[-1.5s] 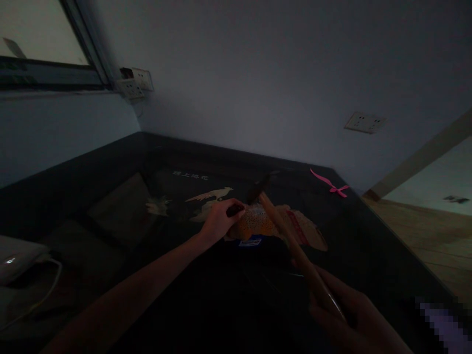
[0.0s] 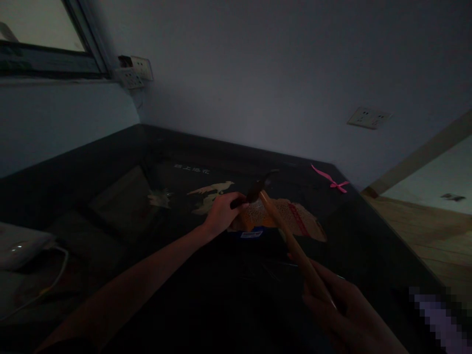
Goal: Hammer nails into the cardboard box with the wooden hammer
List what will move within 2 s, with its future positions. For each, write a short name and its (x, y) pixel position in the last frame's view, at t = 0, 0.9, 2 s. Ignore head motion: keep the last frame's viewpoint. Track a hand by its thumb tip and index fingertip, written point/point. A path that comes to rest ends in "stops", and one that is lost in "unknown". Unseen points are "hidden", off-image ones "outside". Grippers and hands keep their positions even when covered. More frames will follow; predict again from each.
wooden-handled claw hammer: (290, 241) (297, 234) (291, 239)

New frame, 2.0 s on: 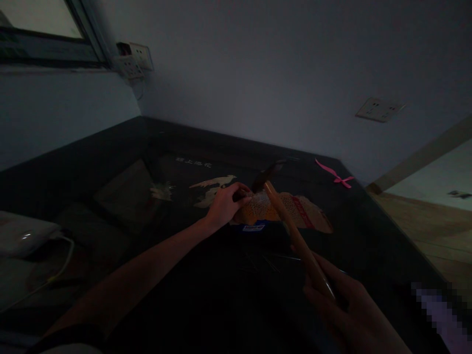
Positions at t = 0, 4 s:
left hand: (248, 199)/(248, 193) (246, 256)/(246, 255)

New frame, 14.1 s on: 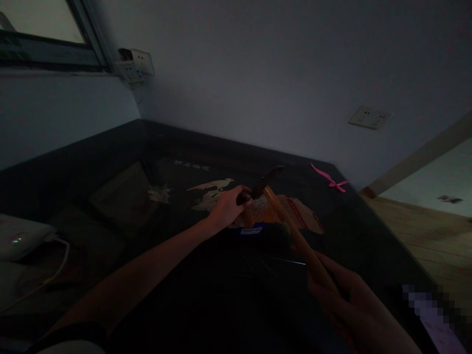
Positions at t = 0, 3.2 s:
left hand: (249, 203)/(251, 193) (250, 271)/(252, 271)

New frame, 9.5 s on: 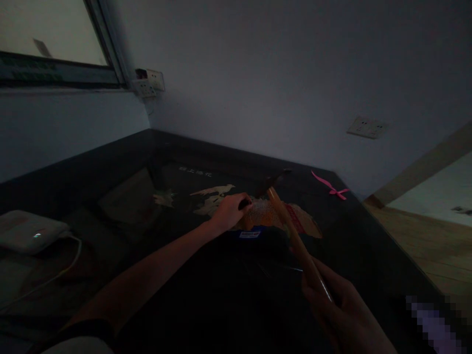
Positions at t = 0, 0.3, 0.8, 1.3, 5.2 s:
wooden-handled claw hammer: (296, 239) (299, 238) (294, 241) (286, 246) hidden

